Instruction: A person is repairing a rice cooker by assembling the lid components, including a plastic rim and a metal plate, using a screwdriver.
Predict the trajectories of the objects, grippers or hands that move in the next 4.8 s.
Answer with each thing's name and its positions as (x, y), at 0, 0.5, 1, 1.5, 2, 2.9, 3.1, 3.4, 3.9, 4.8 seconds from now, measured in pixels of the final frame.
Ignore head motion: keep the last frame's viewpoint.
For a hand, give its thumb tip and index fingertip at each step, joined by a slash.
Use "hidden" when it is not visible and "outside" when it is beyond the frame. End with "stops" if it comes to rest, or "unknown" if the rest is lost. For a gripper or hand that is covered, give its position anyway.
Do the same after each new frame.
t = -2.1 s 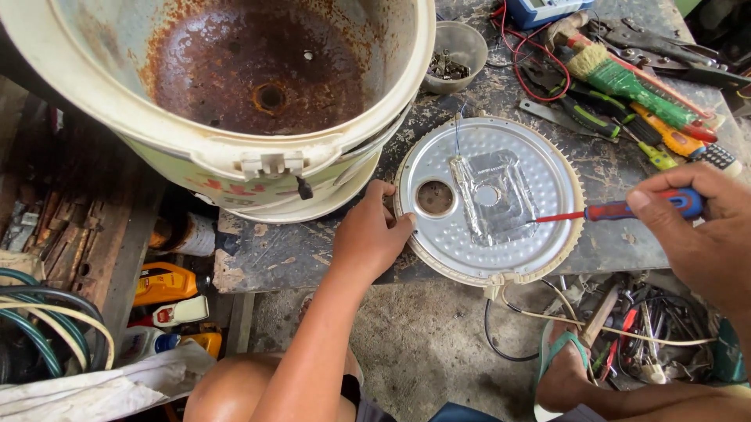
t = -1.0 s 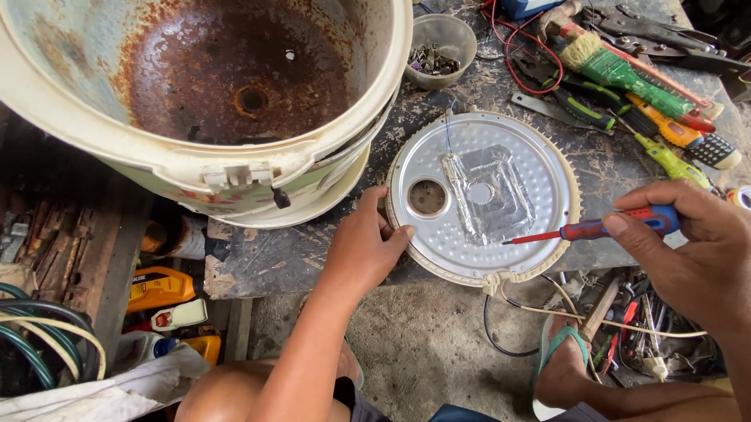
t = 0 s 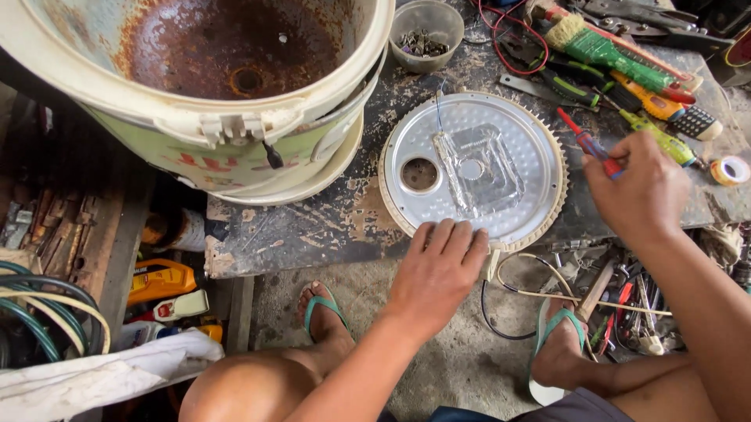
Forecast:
round rice cooker lid with metal plate and plastic rim: (474, 172) (494, 139) (534, 92) (518, 111) (496, 189) (480, 205) stops
left hand: (468, 259)/(479, 228) (503, 192)/(498, 158) (479, 92)/(472, 51) (442, 87)/(430, 53) (414, 140)/(411, 121) (410, 268)/(412, 232) (401, 286)/(404, 246) (408, 286)/(404, 246) (439, 302)/(428, 268) (430, 293)/(429, 265)
right hand: (589, 156)/(617, 159) (595, 137)/(602, 96) (585, 97)/(606, 60) (591, 100)/(609, 71) (572, 148)/(572, 140) (542, 190)/(545, 177) (466, 285)/(464, 267) (461, 259)/(456, 261) (458, 270)/(460, 274) (467, 284)/(469, 282)

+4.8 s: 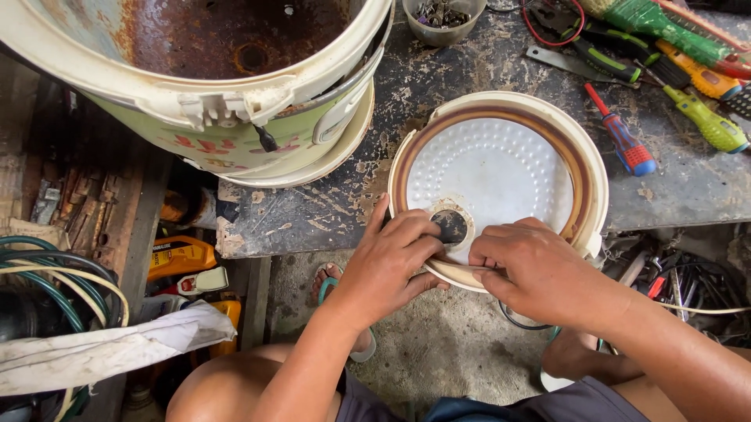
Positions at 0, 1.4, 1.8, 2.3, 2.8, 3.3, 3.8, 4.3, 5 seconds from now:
left hand: (440, 281)/(440, 252) (467, 280)/(475, 296) (468, 284)/(463, 285) (466, 283)/(454, 291) (466, 281)/(459, 289) (466, 280)/(467, 283) (468, 278)/(462, 285) (468, 280)/(460, 287) (468, 285)/(454, 289)
right hand: (478, 273)/(481, 271) (482, 273)/(478, 271) (484, 276)/(477, 275) (487, 271)/(477, 268) (489, 272)/(479, 271) (486, 269)/(478, 275) (481, 276)/(462, 269) (470, 262)/(463, 263) (469, 265)/(470, 263)

